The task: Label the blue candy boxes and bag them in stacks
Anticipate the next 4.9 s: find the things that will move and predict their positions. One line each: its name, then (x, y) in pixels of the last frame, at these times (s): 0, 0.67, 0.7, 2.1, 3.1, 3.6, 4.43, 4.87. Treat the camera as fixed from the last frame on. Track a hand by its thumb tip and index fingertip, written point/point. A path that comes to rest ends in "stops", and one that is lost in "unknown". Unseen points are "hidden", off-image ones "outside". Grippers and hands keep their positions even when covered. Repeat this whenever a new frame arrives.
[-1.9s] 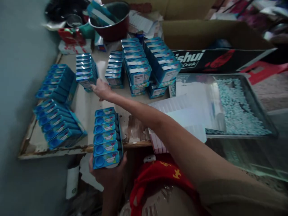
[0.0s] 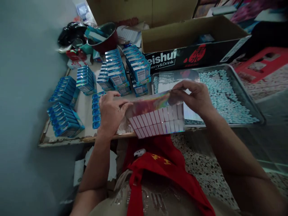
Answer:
clear sheet of white labels: (156, 114) (162, 111) (161, 111) (159, 116) (151, 115) (153, 113) stops
left hand: (134, 103)/(131, 100) (143, 95)/(141, 98) (142, 96)/(140, 98) unknown
right hand: (170, 91)/(169, 93) (166, 87)/(166, 91) (165, 87)/(166, 90) (134, 104)/(130, 103) (124, 109)/(127, 111) (86, 104)/(97, 105) (88, 96)/(94, 99) (100, 98)/(102, 100)

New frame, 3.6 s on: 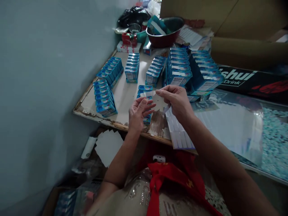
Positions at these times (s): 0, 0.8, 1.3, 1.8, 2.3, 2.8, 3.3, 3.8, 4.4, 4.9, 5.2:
left hand: (145, 96)/(146, 99) (137, 81)/(133, 87) (136, 84)/(133, 87) unknown
right hand: (154, 90)/(160, 96) (144, 81)/(148, 86) (145, 87)/(146, 89) (147, 89)/(150, 91) (145, 75)/(148, 79) (145, 88)/(150, 86) (146, 92)/(148, 89) (149, 93)/(150, 91) (204, 111)/(217, 103) (180, 106)/(176, 107) (181, 116)/(178, 117)

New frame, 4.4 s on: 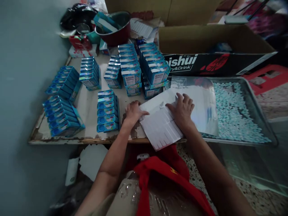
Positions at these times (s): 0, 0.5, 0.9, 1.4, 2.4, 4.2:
clear sheet of white labels: (166, 119) (167, 121) (160, 120) (161, 123) stops
left hand: (148, 113)/(141, 105) (141, 108)/(143, 110) (135, 108)/(137, 110) (98, 113)/(120, 114) (97, 106)/(99, 112) unknown
right hand: (169, 104)/(177, 93) (144, 106)/(142, 107) (146, 116)/(145, 117) (118, 110)/(128, 113) (108, 107)/(111, 109) (108, 111)/(111, 107)

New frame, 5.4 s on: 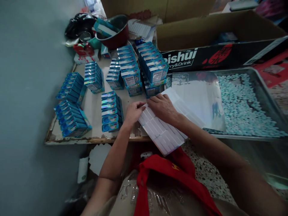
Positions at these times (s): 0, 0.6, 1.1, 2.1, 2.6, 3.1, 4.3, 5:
tray of blue candy boxes: (111, 111) (111, 111) (111, 111) (111, 111) (111, 111) (111, 111) (111, 111) (105, 108)
clear sheet of white labels: (166, 122) (165, 122) (164, 119) (150, 129) stops
left hand: (145, 108)/(148, 105) (143, 109)/(146, 107) (140, 108)/(143, 106) (102, 123)/(103, 125) (106, 121)/(104, 123) (95, 136)/(102, 131) (107, 132)/(105, 133) (117, 124)/(107, 113)
right hand: (150, 105)/(148, 104) (150, 107)/(147, 104) (154, 117)/(153, 120) (112, 123)/(116, 126) (113, 122)/(119, 123) (94, 116)/(111, 117) (112, 128)/(118, 123) (105, 116)/(108, 106)

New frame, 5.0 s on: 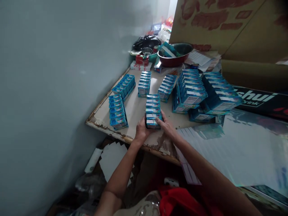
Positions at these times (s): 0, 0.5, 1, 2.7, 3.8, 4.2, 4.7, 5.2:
tray of blue candy boxes: (153, 111) (150, 103) (151, 102) (148, 94) stops
tray of blue candy boxes: (118, 112) (118, 112) (118, 112) hidden (172, 124) stops
clear sheet of white labels: (209, 153) (209, 153) (209, 153) (208, 149) (222, 154) (209, 156) (207, 157) (205, 159)
left hand: (155, 130)/(149, 115) (150, 119)/(149, 110) (144, 100)/(141, 94) unknown
right hand: (155, 118)/(155, 110) (152, 109)/(154, 102) (154, 107)/(158, 100) (222, 130)/(228, 125) (242, 130)/(240, 121) (216, 137)/(204, 128) (218, 146)/(217, 152) (189, 109)/(190, 113)

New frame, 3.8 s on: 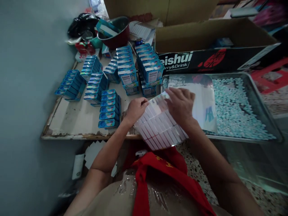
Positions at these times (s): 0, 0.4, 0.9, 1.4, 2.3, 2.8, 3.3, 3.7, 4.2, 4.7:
clear sheet of white labels: (160, 122) (154, 127) (153, 128) (152, 130) stops
left hand: (148, 103)/(149, 105) (144, 106)/(146, 109) (145, 108)/(146, 109) (101, 113)/(99, 106) (101, 104)/(103, 109) (103, 101)/(103, 106) (110, 102)/(109, 108) (109, 114)/(112, 113) (102, 111)/(102, 117) (103, 108)/(102, 112)
right hand: (166, 98)/(164, 91) (153, 110)/(145, 106) (152, 117)/(153, 122) (96, 99)/(105, 102) (102, 100)/(111, 102) (113, 98)/(115, 100) (117, 97)/(120, 98) (106, 92)/(111, 94) (109, 104)/(115, 98) (113, 103)/(115, 99)

